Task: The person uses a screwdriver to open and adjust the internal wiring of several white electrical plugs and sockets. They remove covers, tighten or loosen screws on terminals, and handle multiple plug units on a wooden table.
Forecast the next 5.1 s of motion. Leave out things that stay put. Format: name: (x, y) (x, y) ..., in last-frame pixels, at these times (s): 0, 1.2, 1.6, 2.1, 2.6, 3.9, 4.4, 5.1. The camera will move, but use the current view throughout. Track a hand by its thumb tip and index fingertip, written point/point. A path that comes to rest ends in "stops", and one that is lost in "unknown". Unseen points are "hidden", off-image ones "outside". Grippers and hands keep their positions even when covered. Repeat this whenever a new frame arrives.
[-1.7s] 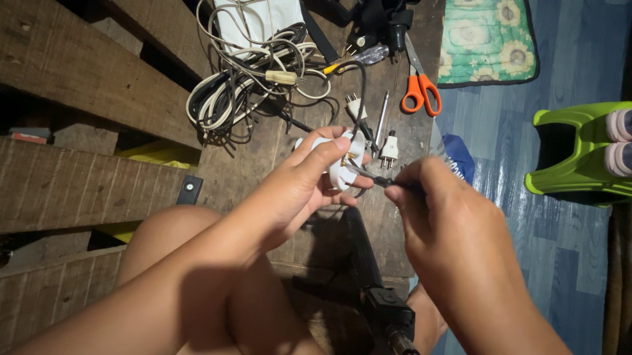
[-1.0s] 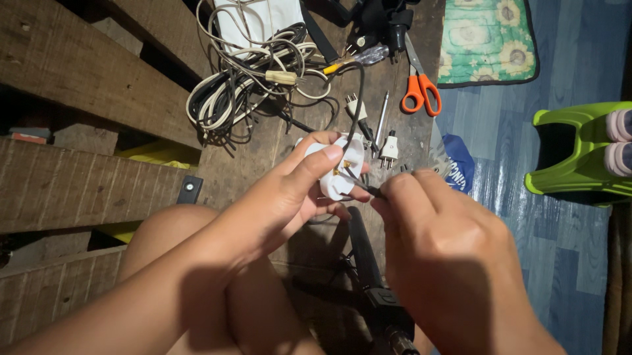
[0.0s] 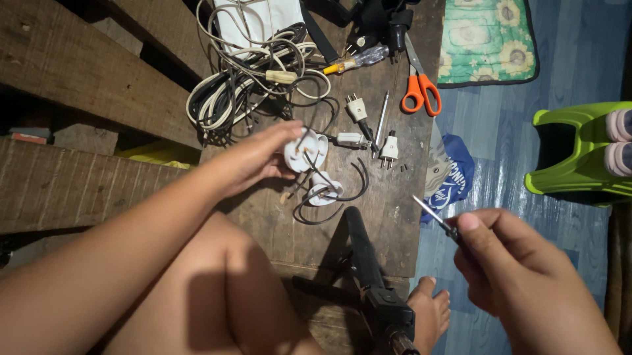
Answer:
black-handled screwdriver: (450, 232) (480, 252) (426, 228) (448, 239) (487, 264) (446, 192) (430, 171) (397, 191)
cream plug with short black cord: (357, 108) (349, 121) (359, 184) (325, 163) hidden (332, 153) (332, 153) hidden
beige plug with long cord: (280, 77) (280, 77) (280, 77) (280, 77) (280, 77) (302, 27) (327, 109) (348, 144)
thin metal rod: (381, 120) (381, 120) (381, 120) (381, 120) (390, 104) (388, 116) stops
left hand: (298, 132)/(306, 129) (348, 120)/(353, 126) (349, 178)/(370, 181) (322, 154)/(319, 152) (381, 151)/(400, 144) (283, 54)/(297, 47) (313, 132)/(320, 112) (323, 163)/(322, 145)
right hand: (475, 225)/(464, 248) (499, 268)/(494, 257) (430, 249)/(434, 230) (452, 256)/(453, 240) (495, 285)/(498, 268) (454, 210)/(454, 192) (430, 184)/(430, 163) (398, 208)/(401, 189)

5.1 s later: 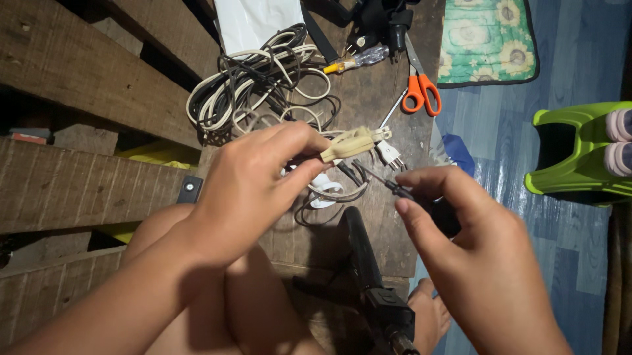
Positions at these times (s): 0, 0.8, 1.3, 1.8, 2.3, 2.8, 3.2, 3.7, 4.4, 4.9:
black-handled screwdriver: (400, 190) (399, 190) (416, 185) (417, 166) (397, 160) (379, 189) (376, 183) (392, 170) (389, 159) (390, 161)
beige plug with long cord: (352, 144) (357, 144) (380, 147) (377, 124) (361, 127) (347, 148) (347, 149) (366, 147) (353, 129) (359, 132)
left hand: (326, 163)/(325, 145) (343, 180)/(343, 152) (375, 179)/(371, 153) (369, 157)/(366, 136) (339, 147)/(345, 141) (331, 169)/(335, 156) (336, 169)/(336, 158) (353, 163)/(358, 156) (338, 146)/(340, 135) (342, 149)/(346, 139)
right hand: (401, 207)/(404, 189) (402, 214)/(407, 193) (422, 200)/(433, 197) (416, 175)/(435, 157) (404, 156)/(418, 171) (393, 192)/(377, 208) (386, 189)/(377, 197) (401, 182)/(399, 170) (392, 167)/(403, 160) (392, 165)/(408, 156)

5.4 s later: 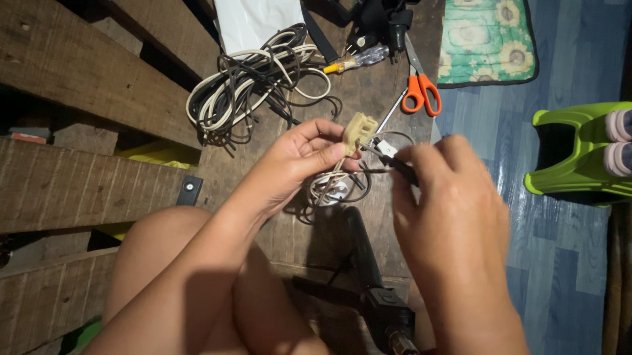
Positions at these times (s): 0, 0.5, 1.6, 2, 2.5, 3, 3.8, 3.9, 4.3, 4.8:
black-handled screwdriver: (393, 163) (393, 160) (387, 163) (390, 163) (390, 165) (381, 158) (386, 148) (383, 150) (381, 151) (381, 159)
left hand: (342, 149)/(347, 138) (341, 149)/(350, 138) (337, 144)/(344, 131) (339, 149)/(343, 137) (340, 148)/(344, 137) (341, 149)/(345, 139) (341, 155)/(355, 129) (345, 157)/(360, 135) (346, 161)/(364, 142) (346, 157)/(365, 139)
right hand: (396, 172)/(405, 160) (396, 171)/(409, 165) (386, 172)/(399, 169) (391, 173)/(402, 163) (381, 169)/(402, 161) (387, 165)/(397, 170) (351, 150)/(382, 141) (348, 144)/(371, 140) (352, 152)/(375, 156) (354, 158)/(375, 156)

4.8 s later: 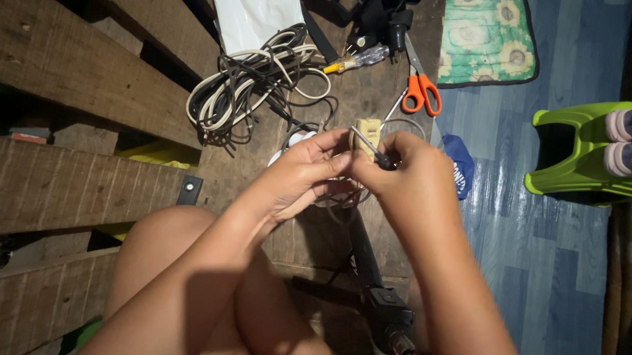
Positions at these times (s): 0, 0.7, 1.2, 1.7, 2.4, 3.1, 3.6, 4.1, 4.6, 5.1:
black-handled screwdriver: (381, 159) (388, 149) (387, 155) (401, 155) (412, 147) (416, 154) (417, 155) (415, 158) (414, 161) (409, 166)
beige plug with long cord: (367, 136) (368, 133) (366, 139) (364, 140) (379, 158) (373, 146) (370, 144) (375, 153) stops
left hand: (346, 156)/(365, 139) (347, 150)/(358, 133) (354, 158)/(356, 134) (358, 168)/(356, 144) (372, 191)/(374, 177) (344, 149)/(358, 146) (343, 145)/(359, 144) (356, 159)/(368, 156) (360, 167)/(365, 161) (359, 162)/(361, 151)
right hand: (355, 157)/(375, 156) (373, 152)/(367, 170) (371, 156)/(361, 167) (374, 149)/(375, 139) (392, 144)/(386, 158) (401, 154)/(389, 156) (401, 156)/(388, 157) (398, 156)/(387, 157) (395, 157)/(384, 159) (382, 162)/(378, 154)

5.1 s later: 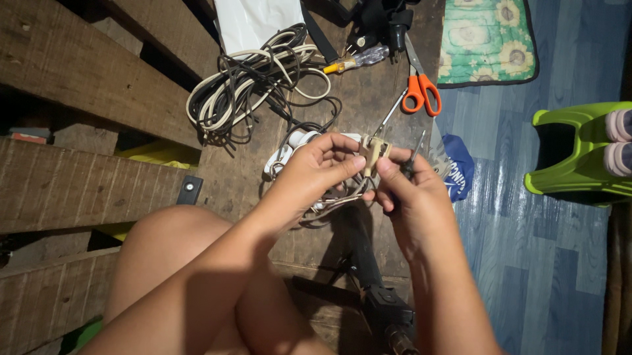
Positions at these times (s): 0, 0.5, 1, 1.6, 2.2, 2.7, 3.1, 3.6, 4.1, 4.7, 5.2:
black-handled screwdriver: (409, 166) (405, 170) (409, 172) (394, 163) (417, 206) (413, 189) (409, 173) (404, 148) (363, 143) (373, 141) (367, 149)
beige plug with long cord: (373, 154) (368, 151) (370, 152) (354, 140) (314, 113) (306, 111) (324, 122) (348, 133) (346, 132) (349, 136) (350, 134)
left hand: (358, 162)/(360, 151) (355, 157)/(358, 140) (356, 161)/(365, 139) (347, 153)/(360, 144) (308, 128)/(318, 121) (302, 125)/(310, 122) (315, 136)/(327, 133) (332, 145)/(343, 141) (333, 146)/(341, 140) (338, 152)/(343, 146) (335, 147)/(344, 144)
right hand: (382, 163)/(378, 154) (374, 164)/(373, 152) (370, 168)/(374, 156) (375, 153)/(373, 145) (397, 205)/(396, 202) (363, 173)/(363, 165) (357, 172)/(368, 164) (383, 146)/(388, 139) (352, 147)/(356, 136) (353, 150)/(364, 144) (381, 162)/(375, 151)

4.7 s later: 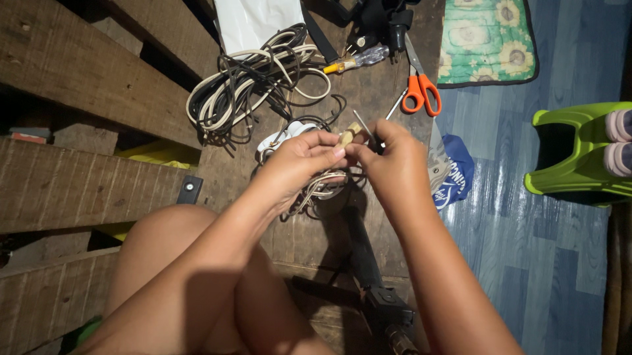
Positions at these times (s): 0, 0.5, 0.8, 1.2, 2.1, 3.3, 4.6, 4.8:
black-handled screwdriver: (373, 141) (367, 149) (365, 149) (375, 159) (394, 182) (400, 183) (400, 173) (407, 170)
beige plug with long cord: (349, 135) (350, 134) (352, 135) (352, 134) (362, 150) (367, 151) (359, 144) (370, 149)
left hand: (338, 151)/(343, 145) (335, 146)/(344, 143) (336, 147)/(343, 143) (337, 147)/(342, 142) (354, 167)/(354, 156) (356, 169)/(357, 159) (352, 166)/(353, 144) (366, 167)/(366, 145)
right hand: (353, 150)/(364, 143) (381, 162)/(375, 151) (380, 163)/(371, 149) (374, 161)/(382, 156) (384, 179)/(407, 177) (395, 186)/(416, 181) (392, 177)/(410, 165) (406, 176)/(422, 169)

